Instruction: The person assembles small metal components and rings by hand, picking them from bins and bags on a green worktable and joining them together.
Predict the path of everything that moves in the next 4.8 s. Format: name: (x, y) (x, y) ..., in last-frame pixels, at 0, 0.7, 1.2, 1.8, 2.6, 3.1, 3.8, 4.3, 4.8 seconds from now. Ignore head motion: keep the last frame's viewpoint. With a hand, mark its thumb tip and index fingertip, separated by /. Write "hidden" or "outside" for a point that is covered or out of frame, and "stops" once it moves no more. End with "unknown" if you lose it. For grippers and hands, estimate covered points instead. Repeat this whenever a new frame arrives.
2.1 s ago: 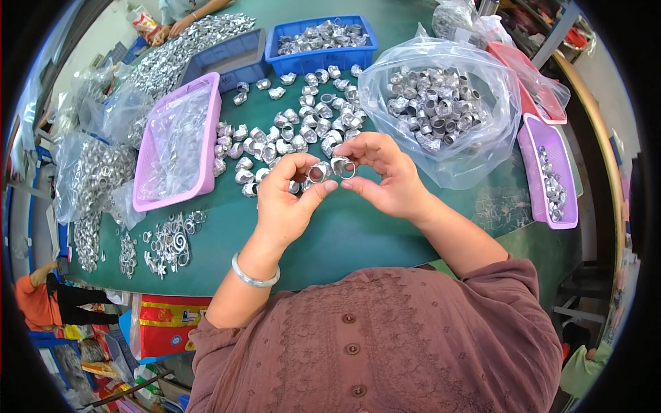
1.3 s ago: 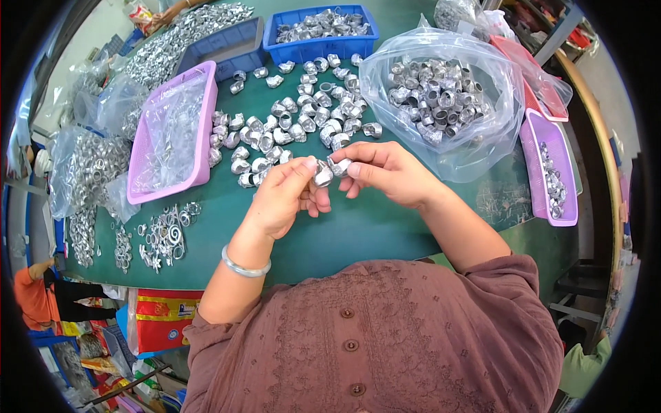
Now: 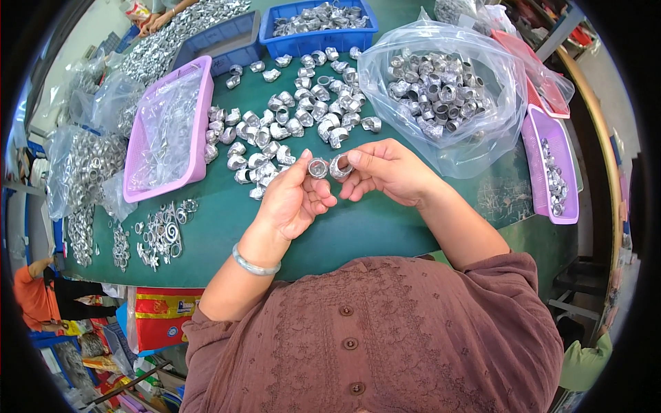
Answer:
silver metal ring: (318, 168) (321, 169) (351, 170) hidden hidden hidden hidden hidden hidden
silver metal ring: (340, 167) (344, 167) (365, 172) hidden hidden hidden hidden hidden hidden
silver metal ring: hidden hidden hidden hidden (294, 156) (305, 164) (311, 167) (313, 167) (322, 169)
silver metal ring: hidden hidden hidden hidden (316, 149) (330, 163) (333, 161) (332, 160) (335, 168)
left hand: (301, 153)/(321, 168) (305, 152)/(323, 171) (334, 147)/(352, 169) (267, 150)/(268, 136) (285, 151)/(290, 138) (294, 156)/(302, 137) (313, 183)/(293, 129) (315, 184)/(293, 130) (319, 182)/(300, 129)
right hand: (352, 153)/(338, 166) (358, 136)/(343, 171) (341, 185)/(332, 163) (344, 124)/(335, 108) (321, 141)/(319, 141) (338, 158)/(325, 144) (340, 176)/(327, 127) (340, 173)/(326, 127) (346, 172)/(327, 154)

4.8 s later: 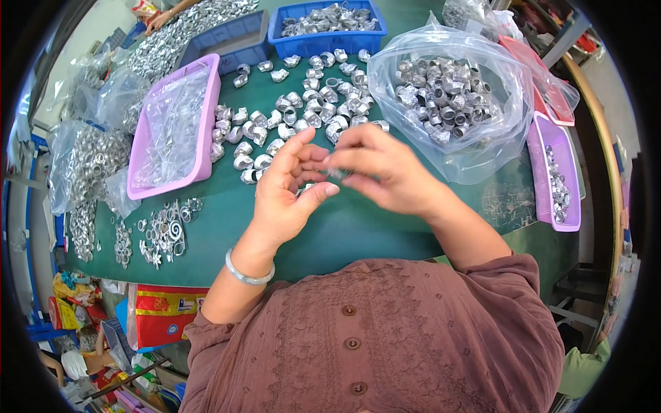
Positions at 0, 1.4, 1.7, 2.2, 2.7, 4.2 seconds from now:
silver metal ring: hidden (310, 171) (317, 174) (316, 176) (324, 182) (332, 190)
silver metal ring: hidden (333, 157) (333, 158) (334, 163) (337, 166) (335, 174)
left hand: (326, 185)/(308, 131) (304, 172)/(310, 158) (320, 190)/(311, 152) (318, 190)/(289, 131) (324, 192)/(326, 165) (323, 196)/(331, 168)
right hand: (354, 176)/(336, 157) (338, 153)/(328, 149) (342, 157)/(331, 150) (343, 168)/(333, 151) (343, 168)/(338, 162) (338, 199)/(337, 161)

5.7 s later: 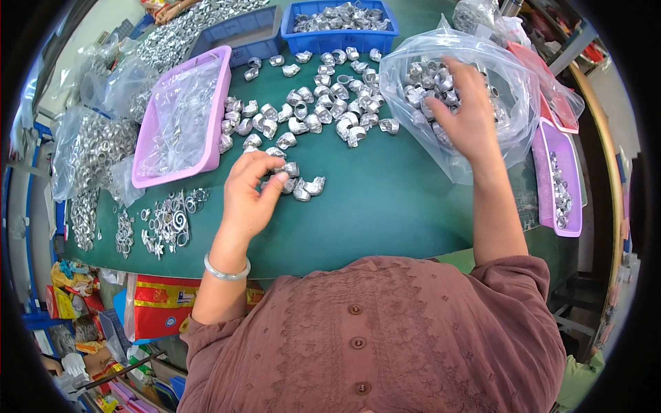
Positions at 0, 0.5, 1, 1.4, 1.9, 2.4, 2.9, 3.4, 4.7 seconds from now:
silver metal ring: (302, 191) (304, 190) (319, 192) (327, 186) (333, 186) (335, 187) (335, 174) (337, 170) (366, 183)
silver metal ring: (315, 186) (320, 181) (349, 177) (348, 189) (353, 191) (353, 192) (351, 191) (355, 186) (380, 192)
left hand: (284, 180)/(283, 163) (305, 201)/(301, 180) (312, 206)/(313, 184) (335, 205)/(327, 173) (342, 208)/(334, 176) (342, 208)/(335, 173) (348, 211)/(336, 154) (351, 201)/(337, 152) (370, 203)/(366, 158)
right hand: (431, 101)/(441, 66) (330, 190)/(327, 180) (353, 187)/(347, 171) (353, 199)/(336, 159) (359, 203)/(343, 153) (361, 200)/(346, 184) (363, 194)/(345, 173) (370, 175)/(347, 170) (387, 176)/(368, 175)

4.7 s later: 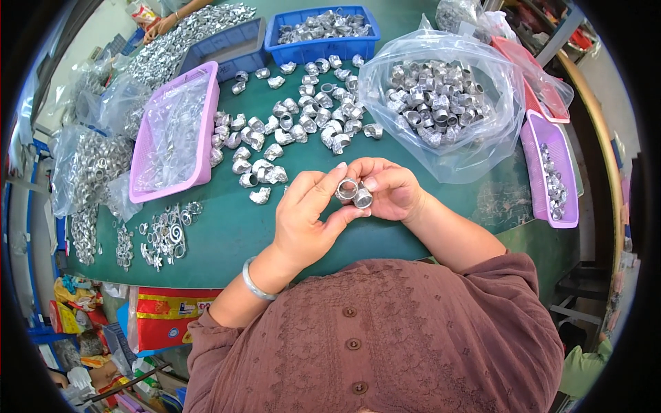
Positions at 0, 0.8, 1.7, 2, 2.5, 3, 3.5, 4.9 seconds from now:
silver metal ring: hidden hidden hidden (266, 176) (292, 172) (304, 180) (314, 180) (317, 183)
silver metal ring: hidden hidden (277, 174) (279, 172) (312, 172) (325, 176) (331, 172) (335, 174)
left hand: (354, 209)/(345, 165) (352, 190)/(344, 167) (266, 183)/(259, 167) (271, 183)/(265, 170) (299, 186)/(288, 154) (325, 194)/(303, 163) (305, 167)/(322, 163) (304, 164)/(325, 170)
right hand: (369, 181)/(350, 181) (371, 170)/(348, 173) (335, 150)/(325, 131) (287, 177)/(276, 165) (314, 183)/(306, 162) (334, 190)/(319, 163) (338, 168)/(329, 163) (346, 154)/(340, 175)

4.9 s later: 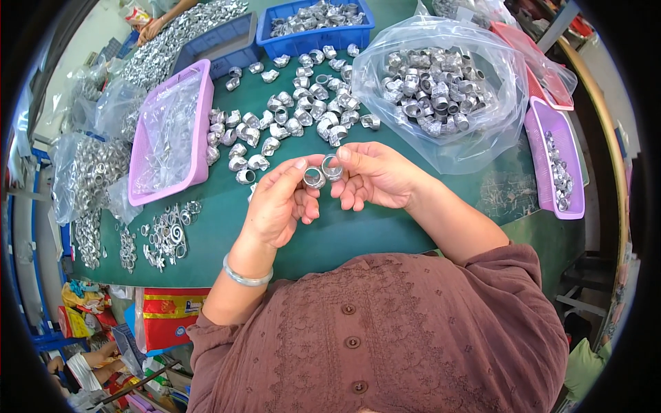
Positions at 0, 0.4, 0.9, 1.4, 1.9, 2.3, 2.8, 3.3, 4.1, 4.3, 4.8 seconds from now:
silver metal ring: hidden hidden (259, 196) (264, 188) (286, 187) (305, 195) (309, 188) (308, 185) (313, 183) (310, 180) (309, 179)
silver metal ring: (253, 193) (253, 193) (253, 193) (289, 193) (304, 188) (313, 189) (324, 180) (325, 178) (328, 175) stops
left hand: (299, 159)/(322, 163) (318, 167)/(328, 158) (257, 184)/(249, 171) (269, 200)/(264, 195) (303, 203)/(286, 169) (301, 189)/(312, 182) (293, 179)/(312, 178) (292, 169)/(311, 178) (296, 163)/(314, 178) (293, 161)/(312, 179) (291, 158)/(311, 178)
right hand: (342, 147)/(337, 169) (335, 154)/(327, 167) (429, 77)/(431, 52) (303, 203)/(299, 191) (314, 205)/(310, 174) (318, 195)/(311, 173) (328, 164)/(322, 170) (332, 157)/(320, 170) (334, 156)/(325, 170) stops

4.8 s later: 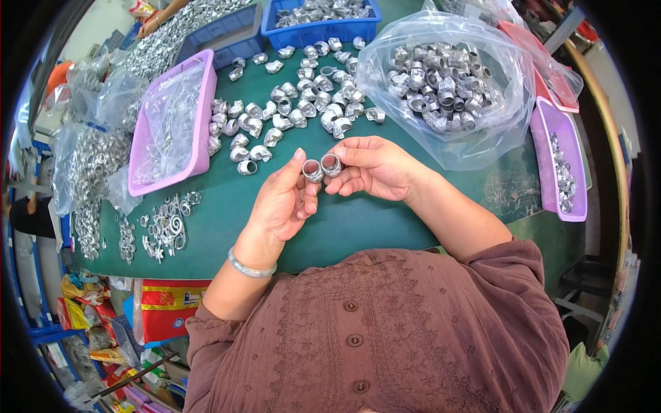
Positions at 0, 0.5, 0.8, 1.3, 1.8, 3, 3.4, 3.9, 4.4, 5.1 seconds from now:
silver metal ring: (312, 170) (327, 169) (335, 168) hidden hidden hidden hidden hidden hidden hidden
silver metal ring: (330, 164) (336, 165) (345, 164) hidden hidden hidden hidden hidden hidden hidden
silver metal ring: hidden hidden hidden hidden hidden hidden (283, 177) (284, 164) (310, 175) (318, 194)
silver metal ring: hidden hidden hidden hidden hidden hidden (321, 172) (324, 176) (326, 162) (341, 184)
right hand: (341, 146)/(329, 159) (345, 145)/(333, 159) (346, 143)/(332, 154) (416, 95)/(410, 72) (361, 85)/(352, 61) (333, 167)/(320, 155) (336, 177)/(320, 155) (336, 170)/(329, 165) (339, 168)/(316, 148) (352, 180)/(332, 165)

